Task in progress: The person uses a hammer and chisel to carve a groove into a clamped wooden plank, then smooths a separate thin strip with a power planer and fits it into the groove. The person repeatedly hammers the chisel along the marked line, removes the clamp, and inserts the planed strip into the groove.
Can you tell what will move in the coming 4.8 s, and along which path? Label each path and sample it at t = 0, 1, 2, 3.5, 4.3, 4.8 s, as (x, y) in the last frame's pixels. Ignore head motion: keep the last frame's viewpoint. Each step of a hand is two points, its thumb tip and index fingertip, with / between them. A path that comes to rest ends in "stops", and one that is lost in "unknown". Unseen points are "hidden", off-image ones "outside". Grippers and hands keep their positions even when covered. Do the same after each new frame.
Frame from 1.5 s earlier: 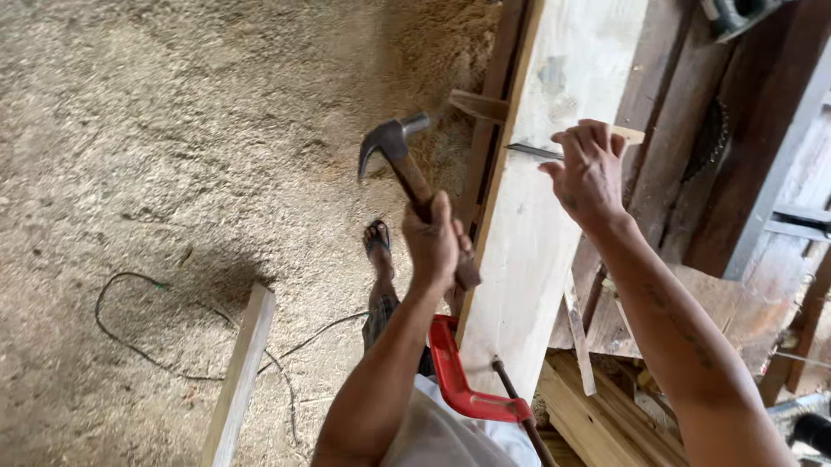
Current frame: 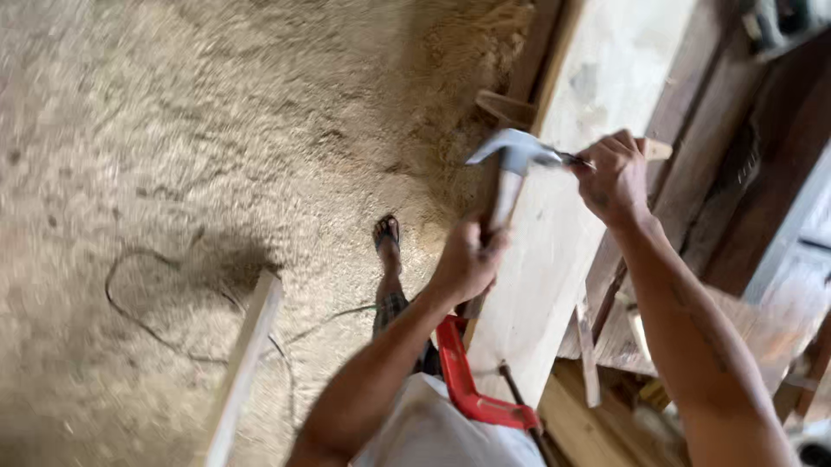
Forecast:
claw hammer with wooden handle: (501, 201) (518, 218) (518, 275) stops
flat dark metal chisel blade: (571, 160) (592, 175) (542, 316) stops
left hand: (513, 229)/(514, 226) (528, 235)/(526, 237) (487, 309)/(470, 312) (515, 362)/(497, 382) (550, 392)/(530, 382) (538, 426)/(537, 402)
right hand: (564, 154)/(572, 153) (582, 163)/(591, 170) (630, 341)/(624, 346) (580, 389)/(574, 380) (518, 392)/(543, 371) (518, 405)/(547, 370)

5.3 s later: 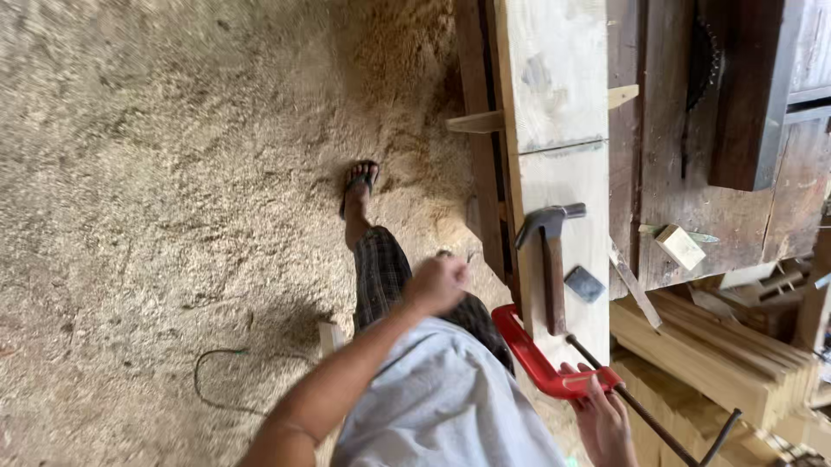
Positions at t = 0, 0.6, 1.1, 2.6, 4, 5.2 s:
claw hammer with wooden handle: (553, 259) (553, 259) (553, 259) (501, 219) (578, 177) (593, 183)
flat dark metal chisel blade: (584, 284) (584, 284) (584, 284) (592, 138) (604, 140) (586, 141)
left hand: (467, 270)/(461, 282) (341, 180)/(337, 190) (487, 258)/(469, 261) (526, 228)/(510, 228) (588, 213)/(572, 201) (589, 210)/(569, 196)
right hand: (597, 379)/(583, 366) (597, 365)/(591, 372) (596, 411)/(600, 392) (600, 133)/(602, 132) (592, 142)/(595, 140) (597, 135)/(594, 139)

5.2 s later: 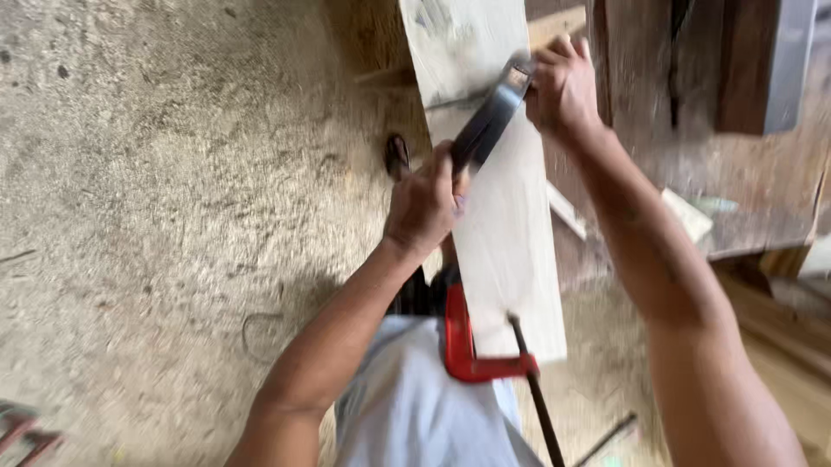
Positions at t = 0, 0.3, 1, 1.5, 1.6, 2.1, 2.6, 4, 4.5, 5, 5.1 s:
claw hammer with wooden handle: (478, 143) (382, 182) (435, 173) (460, 166) (405, 177) (450, 157) (480, 172) (449, 243) (483, 231) (479, 230) (474, 233)
flat dark metal chisel blade: (500, 95) (495, 96) (497, 99) (523, 97) (493, 99) (524, 97) (530, 99) (627, 76) (608, 286) (577, 347) (567, 351)
left hand: (464, 174)/(446, 160) (411, 174)/(424, 187) (453, 189)/(458, 203) (472, 194)/(473, 211) (449, 177)/(457, 198) (462, 181)/(459, 192) (485, 184)/(488, 199) (453, 279)/(445, 278) (494, 256)/(466, 259) (490, 290)/(453, 268) (486, 287)/(451, 265)
right hand: (531, 87)/(529, 93) (513, 97)/(519, 94) (508, 95)/(513, 93) (514, 101)/(525, 98) (513, 94)/(521, 87) (523, 89)/(529, 90) (543, 82)/(543, 90) (596, 129)/(603, 129) (614, 281)/(615, 264) (589, 349)/(590, 335) (579, 350)/(580, 337)

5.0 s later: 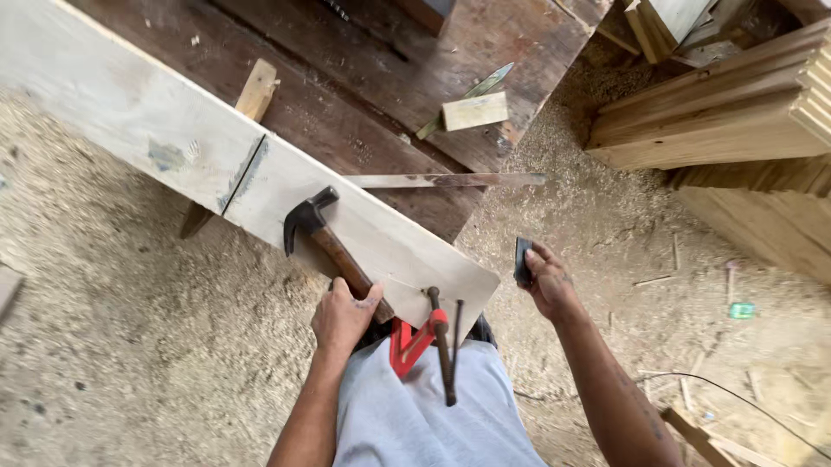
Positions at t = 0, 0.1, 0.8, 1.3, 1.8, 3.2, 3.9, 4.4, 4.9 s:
claw hammer with wooden handle: (338, 253) (338, 258) (329, 244) (329, 245) (332, 268) (539, 46) hidden hidden hidden
flat dark metal chisel blade: (523, 261) (523, 270) (512, 318) (542, 381) (631, 256) outside hidden hidden hidden
left hand: (383, 287)/(349, 294) (382, 287)/(348, 293) (376, 275)/(349, 285) (369, 270)/(355, 277) (365, 295)/(355, 297) (583, 63)/(555, 56) (656, 327)/(649, 327) (630, 344)/(621, 339) (550, 383)/(548, 378)
right hand: (530, 255)/(527, 243) (528, 262)/(524, 251) (520, 316)/(514, 315) (545, 377)/(547, 370) (632, 254)/(633, 249) (570, 2)/outside (558, 209)/(547, 207) (467, 325)/(460, 329) (430, 352)/(423, 352)

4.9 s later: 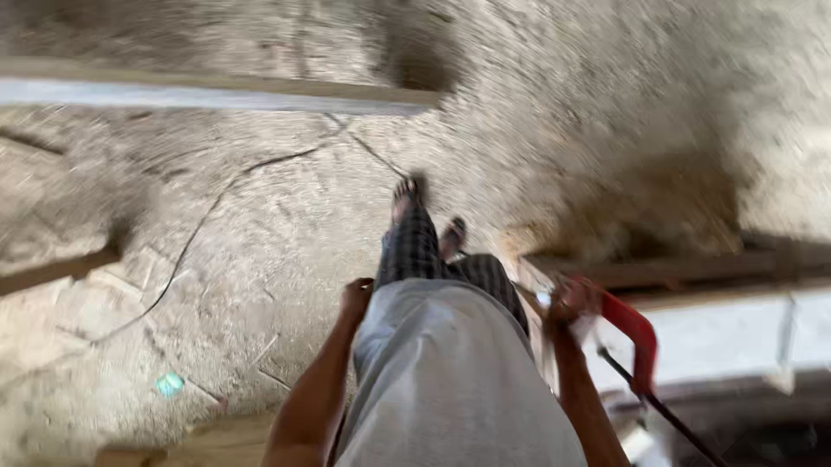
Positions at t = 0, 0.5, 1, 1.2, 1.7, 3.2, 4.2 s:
thin wooden strip: (620, 413) (620, 413) (620, 413) (620, 413) (631, 398) (803, 278) (819, 323)
left hand: (376, 280)/(373, 278) (404, 171)/(401, 171) (476, 119)/(472, 117) (478, 173)/(473, 170) (445, 233)/(437, 224) (648, 210)/(667, 207) (812, 238)/(822, 258)
right hand: (557, 280)/(563, 277) (567, 309)/(571, 306) (586, 437)/(584, 432) (585, 425)/(589, 424) (590, 404)/(606, 416) (666, 232)/(658, 227) (754, 326)/(755, 343)

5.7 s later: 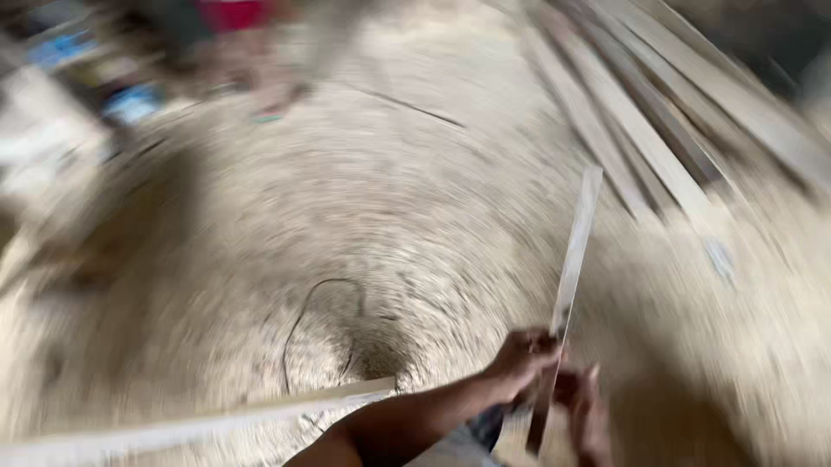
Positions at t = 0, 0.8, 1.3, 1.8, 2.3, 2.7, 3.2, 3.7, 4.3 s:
thin wooden strip: (565, 305) outside outside outside outside outside outside outside outside
left hand: (559, 350)/(556, 352) outside outside outside outside outside outside outside outside
right hand: (598, 368)/(549, 370) outside outside outside outside outside outside outside outside

